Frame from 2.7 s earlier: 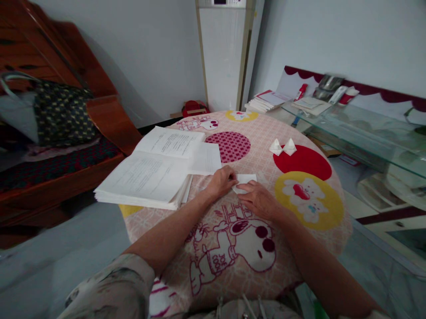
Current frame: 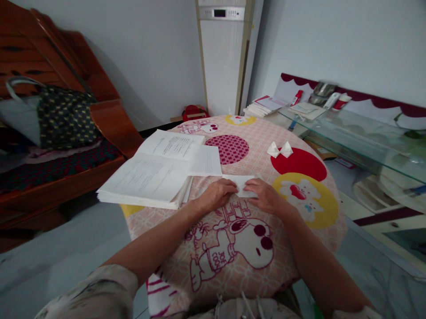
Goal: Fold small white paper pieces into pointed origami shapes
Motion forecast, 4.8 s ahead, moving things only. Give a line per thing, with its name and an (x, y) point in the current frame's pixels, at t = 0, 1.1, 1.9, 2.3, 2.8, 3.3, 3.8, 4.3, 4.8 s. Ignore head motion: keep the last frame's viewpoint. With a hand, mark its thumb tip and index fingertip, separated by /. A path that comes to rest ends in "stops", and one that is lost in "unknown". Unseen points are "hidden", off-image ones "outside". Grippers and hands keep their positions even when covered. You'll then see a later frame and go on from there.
left hand: (231, 192)/(239, 193) (231, 197)/(241, 200) (233, 199)/(241, 197) (233, 201)/(242, 197) stops
right hand: (250, 197)/(243, 194) (241, 183)/(239, 185) stops

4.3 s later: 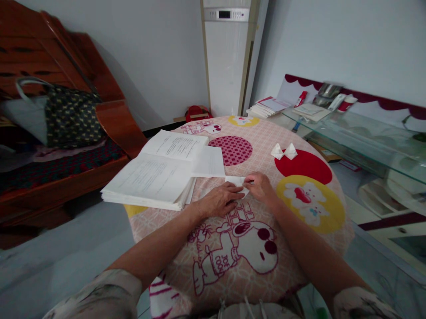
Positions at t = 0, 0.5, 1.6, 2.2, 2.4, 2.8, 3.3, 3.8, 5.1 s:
right hand: (245, 184)/(244, 186) (247, 183)/(245, 186) (252, 190)/(249, 189) (253, 182)/(253, 183) (250, 187)/(250, 187) (259, 180)/(257, 181) (254, 178)/(248, 174) (247, 181)/(242, 177) (246, 186)/(245, 193)

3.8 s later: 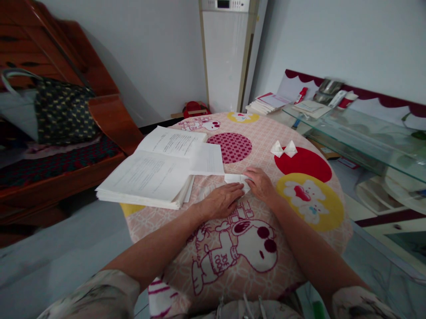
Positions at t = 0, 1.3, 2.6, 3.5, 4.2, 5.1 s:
left hand: (235, 203)/(244, 195) (237, 203)/(244, 198) (241, 200)/(244, 184) (241, 200)/(243, 187) (241, 200)/(244, 189) (240, 200)/(234, 192)
right hand: (246, 179)/(241, 175) (245, 184)/(245, 191) (246, 190)/(245, 195) (255, 175)/(252, 174) (251, 184)/(251, 183) (241, 181)/(240, 182)

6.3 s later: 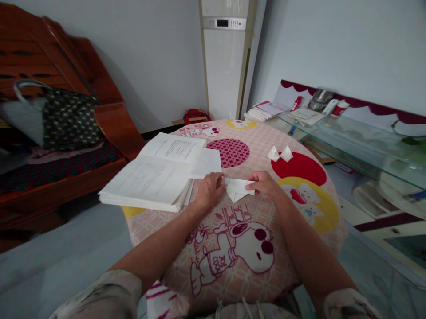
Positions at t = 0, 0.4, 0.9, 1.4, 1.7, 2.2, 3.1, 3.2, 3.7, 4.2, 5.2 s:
left hand: (224, 184)/(225, 176) (230, 183)/(227, 172) (222, 182)/(227, 183) (223, 197)/(232, 197) (227, 196)/(231, 199) (226, 189)/(225, 192) (226, 189)/(223, 192) (226, 189)/(222, 192) (226, 189)/(224, 189) (233, 197)/(240, 195) (232, 198)/(241, 195)
right hand: (246, 188)/(248, 184) (245, 183)/(246, 181) (248, 181)/(246, 187) (251, 197)/(247, 201) (250, 197)/(246, 202) (248, 190)/(244, 190) stops

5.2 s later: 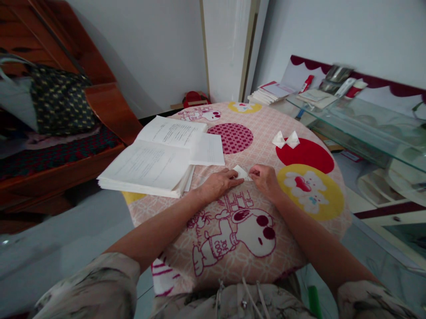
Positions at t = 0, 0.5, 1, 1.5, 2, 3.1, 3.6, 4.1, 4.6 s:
small folded white paper: (241, 173) (239, 171) (239, 172) (242, 173) (234, 174) (238, 173) (228, 174) (232, 174) (237, 177)
right hand: (251, 175)/(249, 177) (247, 178)/(242, 180) (249, 179)/(245, 180) (253, 174)/(248, 175) (240, 177)/(238, 177) (258, 178)/(254, 178) (230, 178)/(230, 178) (241, 176)/(237, 175) (239, 173)/(238, 170)

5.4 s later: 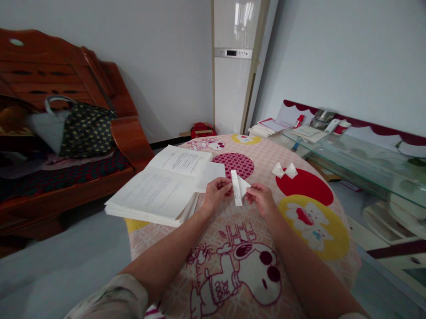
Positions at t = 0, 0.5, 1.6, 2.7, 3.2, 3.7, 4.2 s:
small folded white paper: (238, 188) (239, 187) (237, 189) (242, 202) (242, 208) (240, 209) (241, 205)
left hand: (234, 185)/(232, 184) (236, 184)/(232, 185) (235, 187)/(229, 184) (240, 191)/(236, 198) (243, 199)/(240, 205) (243, 202)/(241, 205) (246, 199)/(240, 200)
right hand: (246, 189)/(248, 191) (246, 188)/(249, 191) (247, 188)/(246, 192) (246, 187)/(239, 186) (244, 192)/(244, 199) stops

